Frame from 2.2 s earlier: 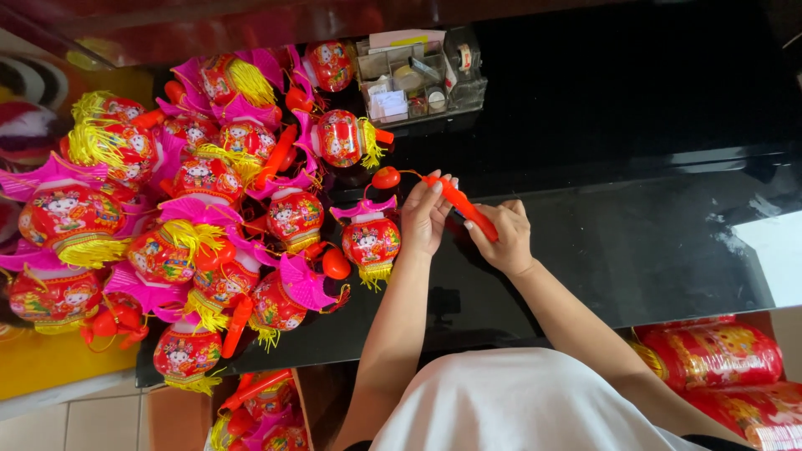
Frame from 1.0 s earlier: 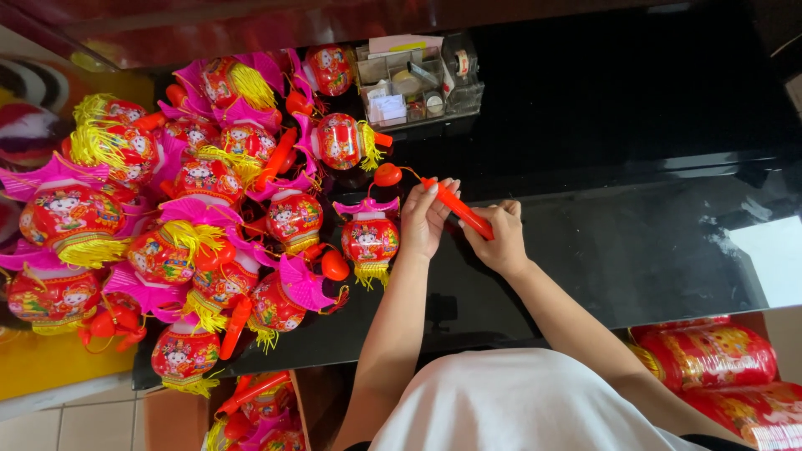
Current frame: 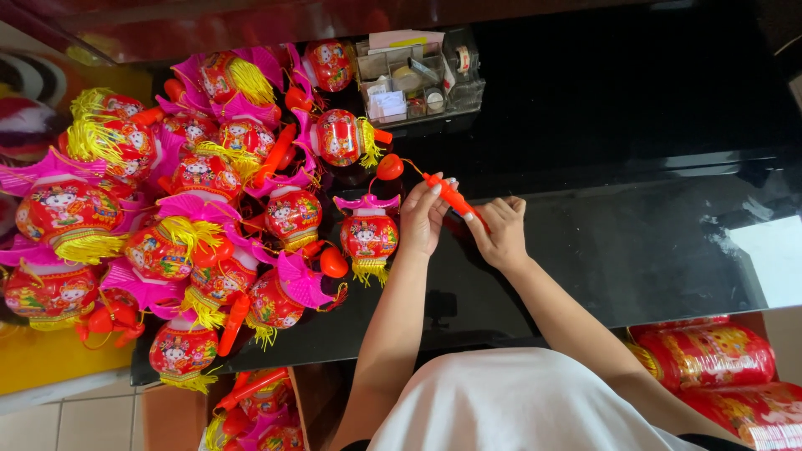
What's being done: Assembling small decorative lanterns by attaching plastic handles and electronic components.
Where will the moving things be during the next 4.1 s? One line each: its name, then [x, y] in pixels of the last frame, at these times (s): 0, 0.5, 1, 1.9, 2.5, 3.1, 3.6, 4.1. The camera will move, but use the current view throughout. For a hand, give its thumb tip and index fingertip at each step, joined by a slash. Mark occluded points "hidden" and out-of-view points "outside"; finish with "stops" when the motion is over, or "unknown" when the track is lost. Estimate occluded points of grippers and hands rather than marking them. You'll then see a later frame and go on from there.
red plastic lantern handle: [456, 200] [459, 202] [459, 203] [456, 202] [458, 202] [459, 201] [460, 205] [473, 207]
left hand: [441, 185]/[440, 173] [444, 189]/[443, 175] [441, 188]/[440, 174] [435, 186]/[435, 173] [436, 185]/[435, 173] [440, 187]/[439, 172] [445, 191]/[443, 177] [458, 250]/[445, 231]
right hand: [466, 214]/[472, 222] [467, 218]/[473, 212] [468, 214]/[474, 213] [467, 213]/[478, 219] [461, 215]/[475, 210] [463, 214]/[476, 208] [458, 218]/[477, 212] [484, 227]/[480, 215]

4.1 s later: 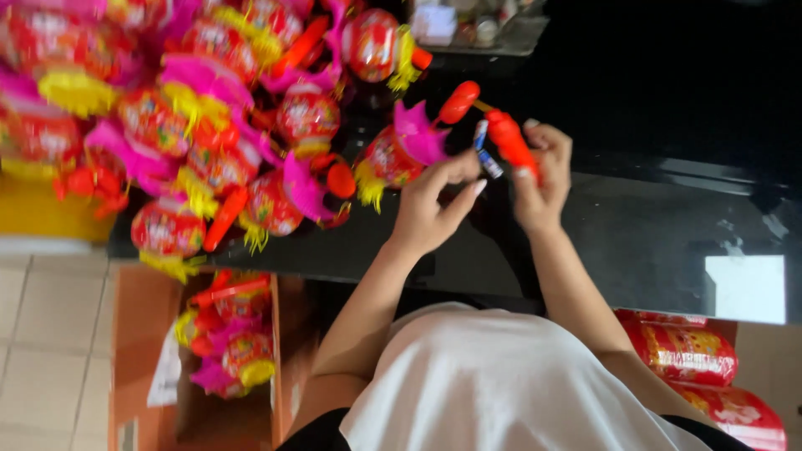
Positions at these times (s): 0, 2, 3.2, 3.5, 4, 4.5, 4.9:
red lantern with pink roof and yellow tassel: [395, 153] [235, 307] [248, 332] stops
red plastic lantern handle: [513, 144] [238, 288] stops
red lantern with pink roof and yellow tassel: [372, 45] [361, 51] outside [574, 49] [455, 125] [454, 149] [466, 170]
red plastic lantern handle: hidden hidden [419, 52] [372, 90] [356, 121] [366, 126] [374, 125]
left hand: [484, 188]/[476, 165] [289, 317]/[269, 312] [441, 82]/[374, 21] [405, 112]/[409, 122] [417, 137]/[391, 138] [415, 152]/[390, 154] [425, 163]/[398, 158]
right hand: [517, 169]/[513, 158] [363, 81]/[362, 21] [511, 15]/outside [499, 90]/[652, 39] [482, 210]/[517, 172] [531, 114]/[519, 119] [490, 226]/[512, 104]

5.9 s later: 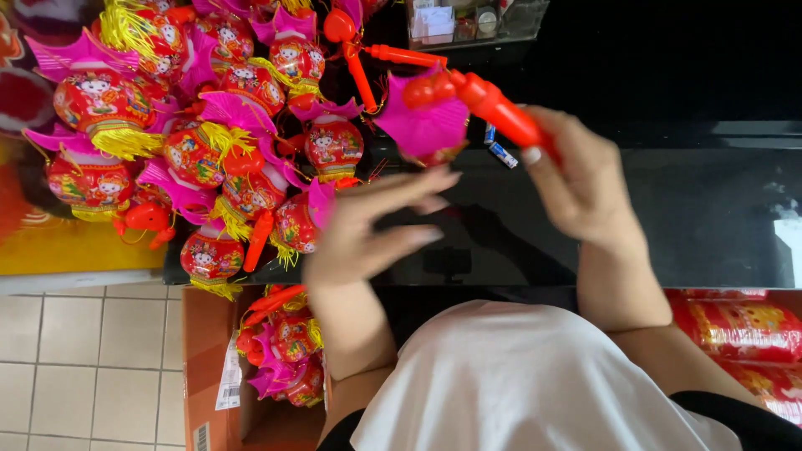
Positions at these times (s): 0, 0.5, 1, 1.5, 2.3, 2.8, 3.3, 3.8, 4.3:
red lantern with pink roof and yellow tassel: [429, 123] [472, 210] [418, 167] [422, 172] [403, 175] stops
red plastic lantern handle: [504, 115] [532, 90] [498, 154] [503, 151] [503, 176] [506, 163] [502, 164] [503, 160] [499, 152]
left hand: [436, 236]/[442, 175] [447, 235]/[474, 192] [399, 166]/[409, 149] [426, 166]/[414, 155] [498, 176]/[499, 157] [490, 147]/[493, 127] [480, 136]/[490, 125] [480, 133]/[490, 126] [472, 129]/[488, 121]
right hand: [527, 147]/[520, 108] [534, 117]/[529, 102] [509, 152]/[488, 148] [511, 149]/[490, 157] [508, 198]/[505, 170] [512, 175]/[523, 162] [506, 175]/[508, 190] [509, 168]/[514, 191] [504, 166]/[513, 172]

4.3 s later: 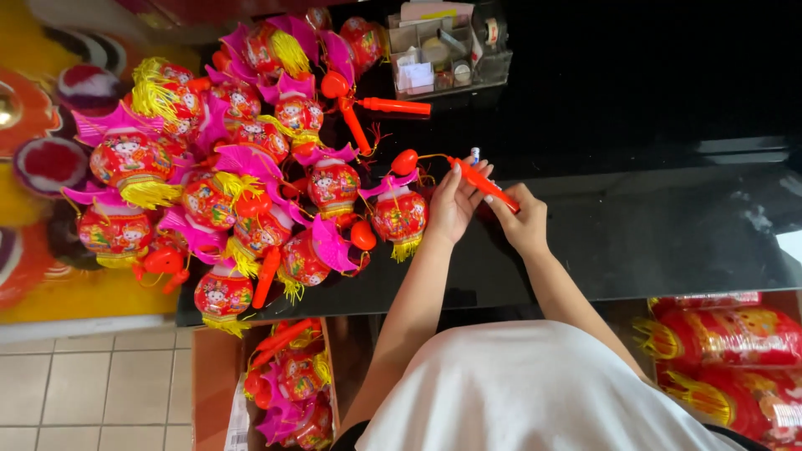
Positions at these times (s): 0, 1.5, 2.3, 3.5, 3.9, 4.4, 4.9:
red plastic lantern handle: [485, 184] [489, 187] [488, 182] [476, 196] [482, 197] [479, 195] [468, 172]
left hand: [458, 165]/[473, 157] [463, 168]/[470, 168] [460, 161]/[466, 164] [463, 162]/[461, 175] [449, 165]/[469, 169] [457, 162]/[464, 169] [435, 161]/[457, 174]
right hand: [491, 196]/[500, 201] [492, 201]/[508, 197] [501, 197]/[509, 190] [485, 211]/[498, 199] [486, 209]/[490, 196] [485, 210]/[488, 194] [466, 202]/[467, 194]

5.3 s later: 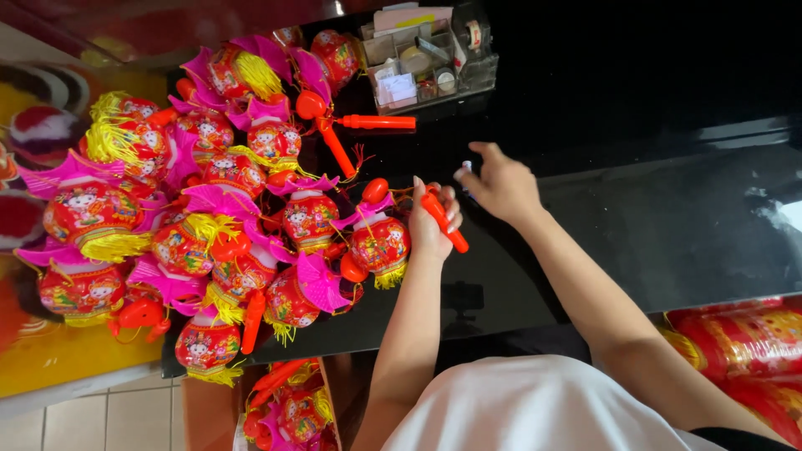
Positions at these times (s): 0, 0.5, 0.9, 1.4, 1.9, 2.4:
red plastic lantern handle: [444, 222] [455, 227] [459, 229] stops
blue and white battery: [481, 201] [481, 201] [481, 201] [481, 201] [480, 183] [477, 174]
left hand: [415, 178]/[438, 189] [436, 176]/[456, 187] [440, 182]/[458, 193] [434, 180]/[456, 184] [439, 179]/[460, 183] [447, 181]/[462, 185]
right hand: [466, 172]/[475, 148] [471, 164]/[472, 148] [463, 174]/[466, 156] [474, 171]/[475, 179] [489, 184]/[468, 164] [484, 175]/[477, 154]

